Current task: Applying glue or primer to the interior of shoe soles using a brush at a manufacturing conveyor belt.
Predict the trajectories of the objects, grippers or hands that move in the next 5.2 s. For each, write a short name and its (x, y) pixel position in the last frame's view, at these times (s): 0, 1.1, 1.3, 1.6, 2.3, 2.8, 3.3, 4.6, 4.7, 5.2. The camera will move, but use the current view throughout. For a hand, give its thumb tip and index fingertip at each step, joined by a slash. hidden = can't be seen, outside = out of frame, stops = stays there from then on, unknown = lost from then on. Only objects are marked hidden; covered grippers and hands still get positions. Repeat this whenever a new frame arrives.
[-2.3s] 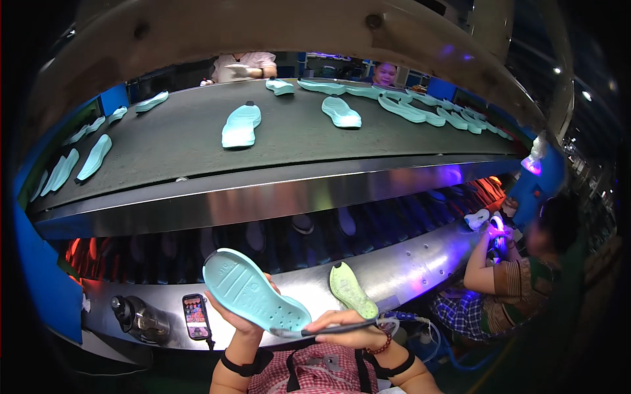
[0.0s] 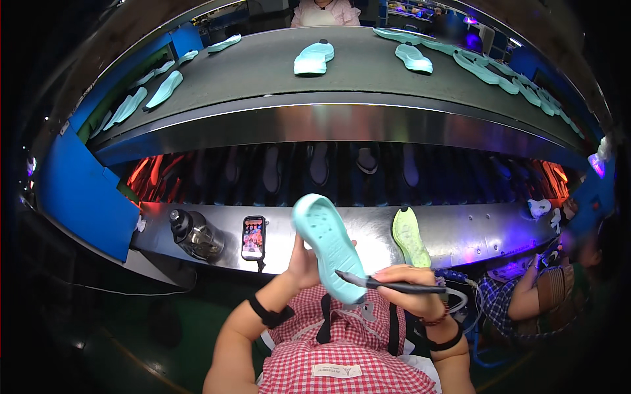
black glue brush with hose: (392, 286) (365, 249) (354, 255) (357, 234) (379, 243) (380, 242) (379, 249) (397, 280) (394, 272) (400, 265)
light blue shoe sole: (330, 248) (314, 242) (307, 235) (298, 222) (308, 202) (302, 199) (313, 198) (372, 235) (373, 240) (358, 245)
left hand: (297, 224)/(344, 228) (273, 229)/(318, 218) (271, 222)/(314, 213) (268, 208)/(305, 197) (265, 196)/(317, 175) (258, 194)/(313, 172) (272, 182)/(328, 177) (350, 226)/(364, 229) (350, 230)/(362, 233) (338, 234)/(350, 240)
right hand: (382, 291)/(380, 277) (344, 256)/(340, 245) (332, 267)/(326, 257) (341, 240)/(334, 232) (358, 249)/(353, 239) (368, 266)/(364, 252) (372, 255)/(366, 246) (386, 285)/(374, 277) (387, 282)/(375, 275) (397, 271)/(383, 264)

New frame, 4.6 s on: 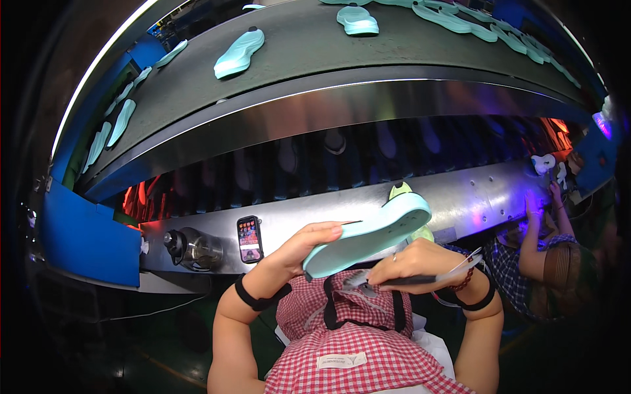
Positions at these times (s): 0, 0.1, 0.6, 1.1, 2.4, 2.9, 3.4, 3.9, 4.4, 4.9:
black glue brush with hose: (399, 281) (395, 274) (401, 265) (383, 239) (420, 218) (381, 216) (415, 211) (412, 221) (410, 229) (388, 226)
light blue shoe sole: (367, 237) (368, 242) (354, 247) (349, 227) (132, 111) stops
light blue shoe sole: (239, 53) (239, 53) (239, 53) (239, 53) (239, 53) (239, 53) (239, 53) (217, 68) (257, 227) (359, 240)
left hand: (342, 230)/(360, 226) (343, 234)/(358, 231) (331, 237)/(347, 238) (322, 229)/(346, 226) (422, 263)/(430, 260) (433, 278)/(442, 273) (339, 182)/(344, 169) (223, 96)/(211, 84) (239, 231)/(270, 214) (321, 223)/(366, 218)
right hand: (388, 286)/(375, 280) (389, 284)/(375, 279) (399, 271)/(383, 266) (376, 239)/(370, 232) (418, 221)/(413, 217) (380, 217)/(374, 211) (413, 213)/(406, 210) (406, 227)/(405, 215) (408, 233)/(407, 223) (383, 233)/(379, 226)

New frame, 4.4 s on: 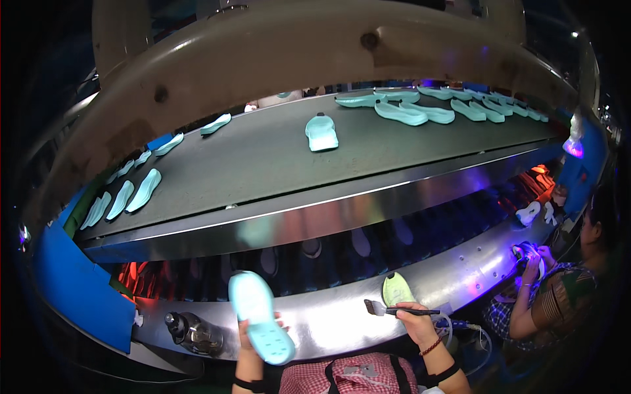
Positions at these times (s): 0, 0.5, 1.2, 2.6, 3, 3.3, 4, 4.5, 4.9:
black glue brush with hose: (401, 310) (379, 311) (363, 332) (396, 326) (379, 344) (377, 325) (394, 355) (401, 342) (385, 341)
light blue shoe sole: (259, 317) (355, 327) (338, 315) (304, 306) (306, 308) (318, 291) (377, 335) (356, 334) (345, 338)
left hand: (241, 319)/(270, 306) (318, 314)/(359, 306) (308, 314)/(340, 301) (257, 314)/(304, 280) (258, 312)/(310, 286) (281, 315)/(314, 294) (351, 334)/(368, 332) (317, 334)/(337, 333) (301, 316)/(352, 310)
right hand: (400, 314)/(398, 306) (376, 317)/(372, 312) (357, 334)/(353, 327) (379, 339)/(374, 331) (376, 351)/(369, 343) (377, 333)/(371, 325) (397, 360)/(384, 359) (400, 356)/(394, 349) (382, 350)/(376, 340)

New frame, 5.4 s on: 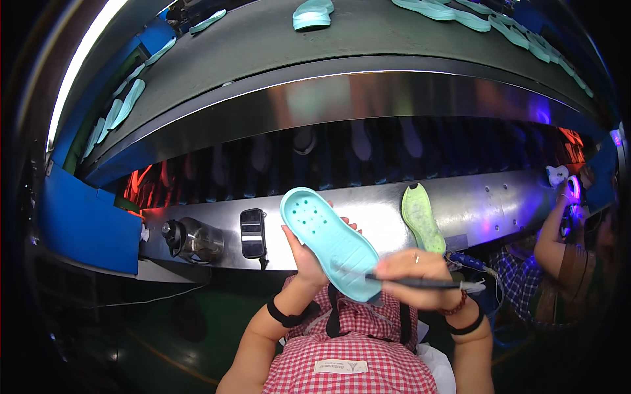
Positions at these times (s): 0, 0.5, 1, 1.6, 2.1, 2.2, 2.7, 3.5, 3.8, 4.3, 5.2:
black glue brush with hose: (404, 281) (393, 292) (391, 271) (384, 246) (365, 250) (367, 248) (364, 248) (360, 247) (368, 254) (382, 267) (383, 268)
light blue shoe sole: (331, 244) (313, 228) (332, 200) (313, 169) (316, 178) (319, 180) (332, 173) (331, 183) (342, 187) (339, 191) (338, 180)
left hand: (281, 224)/(334, 203) (256, 219)/(311, 192) (297, 222)/(340, 202) (278, 200)/(321, 175) (289, 201)/(321, 179) (293, 202)/(324, 180) (305, 189)/(329, 174) (303, 191)/(331, 174) (309, 200)/(338, 183) (304, 210)/(334, 194) (297, 201)/(337, 184)
right hand: (386, 283)/(383, 271) (385, 296)/(379, 287) (374, 278)/(370, 265) (369, 259)/(364, 242) (352, 254)/(350, 241) (356, 252)/(354, 240) (351, 248)/(349, 238) (346, 258)/(343, 247) (353, 260)/(351, 250) (362, 267)/(357, 255) (371, 271)/(364, 258)

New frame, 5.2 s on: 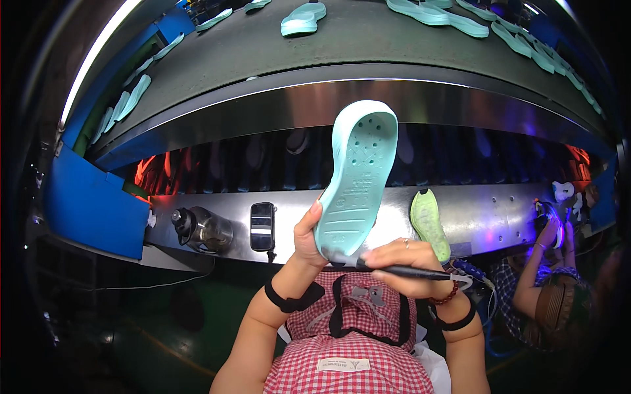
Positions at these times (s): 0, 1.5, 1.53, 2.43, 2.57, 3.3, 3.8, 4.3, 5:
black glue brush with hose: (392, 269) (406, 244) (408, 240) (393, 234) (387, 261) (426, 234) (411, 233) (428, 240) (430, 227)
light blue shoe sole: (356, 183) (387, 228) (387, 227) (366, 220) (356, 212) (155, 80) stops
light blue shoe sole: (303, 20) (303, 20) (303, 20) (303, 20) (303, 20) (303, 20) (303, 20) (283, 23) (322, 221)
left hand: (314, 200)/(352, 186) (357, 222)/(380, 226) (359, 224)/(381, 228) (351, 221)/(365, 215) (332, 216)/(350, 205) (218, 61)/(213, 53) (289, 58)/(268, 29) (269, 61)/(260, 51) (300, 220)/(316, 209)
right hand: (381, 271)/(376, 259) (403, 251)/(396, 242) (401, 246)/(395, 237) (386, 232)/(387, 221) (388, 264)/(381, 252) (427, 236)/(423, 230) (413, 234)/(408, 227) (426, 243)/(423, 235) (422, 231)/(421, 220)

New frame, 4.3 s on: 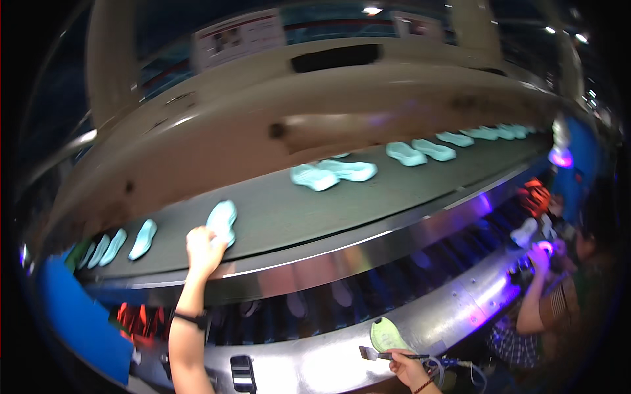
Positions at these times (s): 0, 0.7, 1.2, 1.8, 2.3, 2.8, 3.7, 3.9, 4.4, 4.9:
black glue brush with hose: (394, 356) (385, 347) (353, 357) (326, 377) (341, 385) outside outside outside (360, 388) (371, 381)
light blue shoe sole: (222, 223) (278, 364) (328, 376) (301, 364) (301, 372) (265, 361) (304, 349) (330, 357) (326, 379) (304, 373)
left hand: (221, 245)/(213, 237) (269, 367)/(284, 357) (296, 365)/(337, 358) (274, 361)/(307, 351) (276, 362)/(311, 353) (233, 365)/(272, 342) (283, 368)/(311, 355) (299, 368)/(325, 361) (303, 377)/(326, 375) (272, 373)/(293, 372)
right hand: (393, 359)/(389, 354) (378, 353)/(375, 344) (349, 360)/(344, 354) (324, 382)/(317, 375) (327, 390)/(319, 382) outside/(330, 392) outside/(335, 393) outside outside (369, 388)/(358, 382)

